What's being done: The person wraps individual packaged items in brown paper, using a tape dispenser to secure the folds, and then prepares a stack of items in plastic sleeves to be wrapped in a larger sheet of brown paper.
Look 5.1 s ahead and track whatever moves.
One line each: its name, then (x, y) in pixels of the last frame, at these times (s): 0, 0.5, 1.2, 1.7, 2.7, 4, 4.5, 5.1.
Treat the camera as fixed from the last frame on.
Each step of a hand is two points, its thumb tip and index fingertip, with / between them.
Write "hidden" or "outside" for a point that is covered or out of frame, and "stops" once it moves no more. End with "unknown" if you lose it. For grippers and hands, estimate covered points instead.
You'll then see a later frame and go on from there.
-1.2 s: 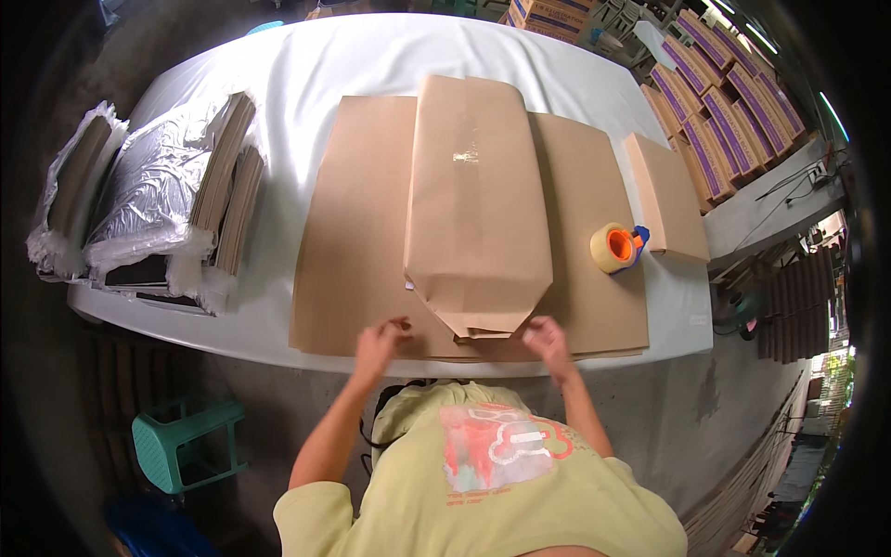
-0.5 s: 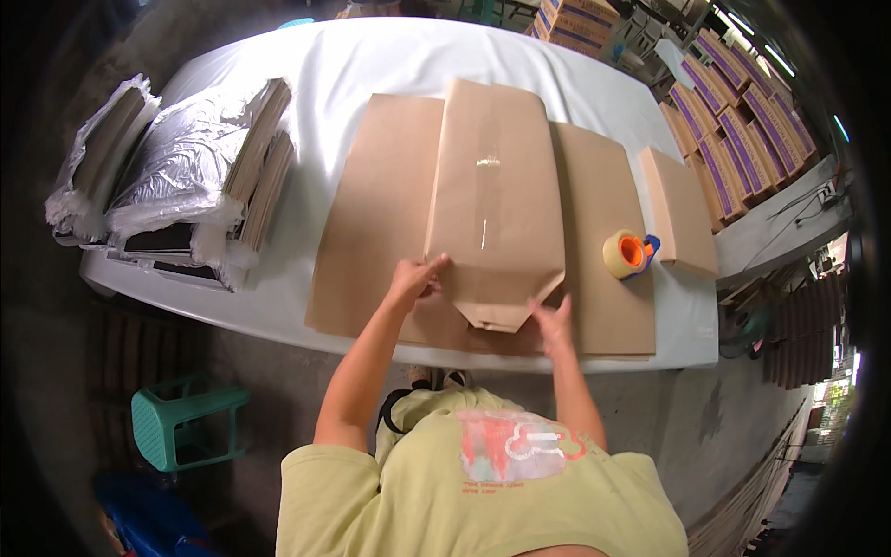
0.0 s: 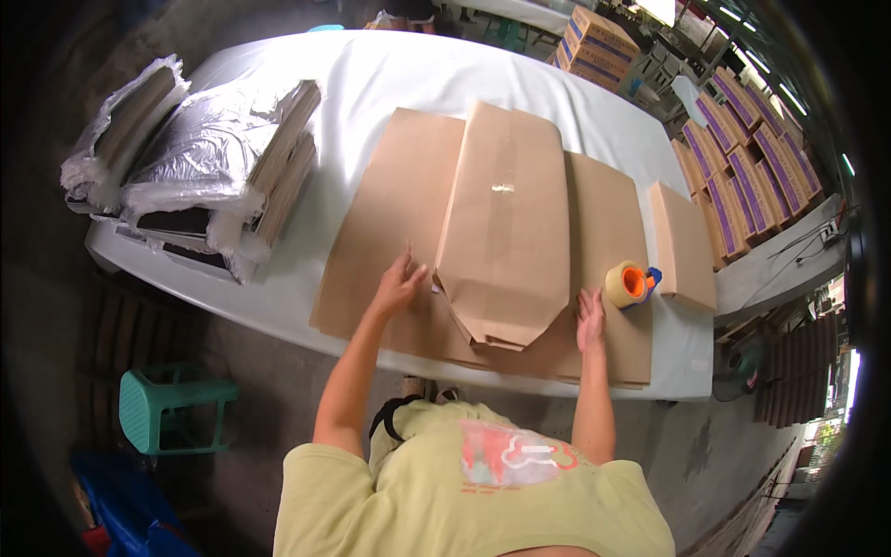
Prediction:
large brown paper-wrapped package: (505, 223) (505, 223) (493, 226) (493, 212) (506, 273) (533, 276) (528, 283) (514, 277)
left hand: (425, 269)/(408, 244) (425, 299)/(443, 306) (414, 336)/(423, 339) (439, 305)/(449, 312) (377, 331)/(427, 329) (441, 398)/(479, 367) (439, 406)/(474, 373) (409, 410)/(458, 383)
right hand: (597, 290)/(589, 287) (596, 229)/(589, 228) (517, 107)/(519, 122) (503, 128)/(511, 144) (545, 150)/(533, 164) (546, 137)/(544, 155) (551, 140)/(549, 159) (562, 142)/(568, 153)

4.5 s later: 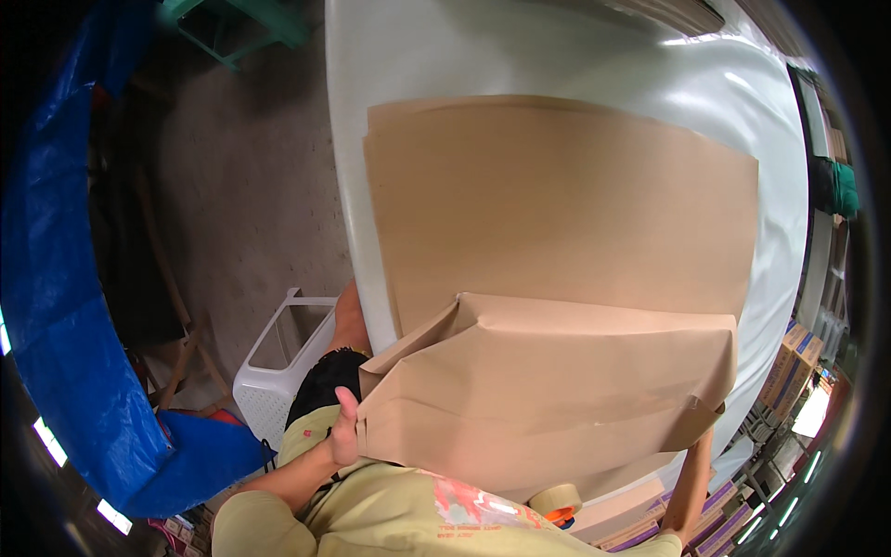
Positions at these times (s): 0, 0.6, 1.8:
large brown paper-wrapped package: (550, 393) (558, 383) (586, 393)
left hand: (331, 387)/(408, 385) (295, 367)/(382, 380) (454, 362)/(528, 409)
right hand: (718, 366)/(697, 360) (717, 385)/(702, 386) (444, 425)/(493, 438)

